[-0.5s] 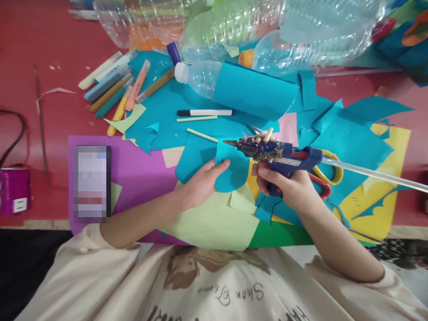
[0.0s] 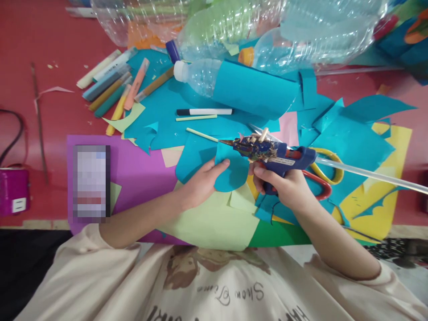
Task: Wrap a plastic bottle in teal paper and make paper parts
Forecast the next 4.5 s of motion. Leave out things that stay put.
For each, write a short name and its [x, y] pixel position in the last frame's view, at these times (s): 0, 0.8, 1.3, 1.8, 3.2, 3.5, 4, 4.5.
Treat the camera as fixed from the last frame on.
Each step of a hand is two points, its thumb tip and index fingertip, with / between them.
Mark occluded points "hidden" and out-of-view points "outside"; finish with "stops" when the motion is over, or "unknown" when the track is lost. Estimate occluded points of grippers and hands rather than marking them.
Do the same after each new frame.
dark blue hot glue gun: [280, 156] [283, 157] [288, 157] [296, 155] [301, 156] [289, 155] [311, 157] [311, 157]
right hand: [250, 169]/[256, 178] [252, 168]/[260, 177] [257, 168]/[264, 175] [267, 167]/[272, 174] [269, 165]/[276, 173] [258, 166]/[266, 171] [279, 168]/[284, 173] [279, 167]/[285, 172]

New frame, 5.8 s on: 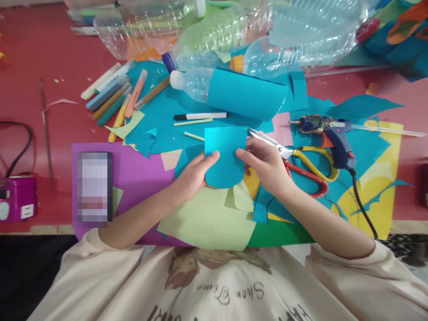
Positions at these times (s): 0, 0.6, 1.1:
left hand: [224, 147]/[234, 143] [186, 129]/[188, 127] [182, 126]/[188, 128]

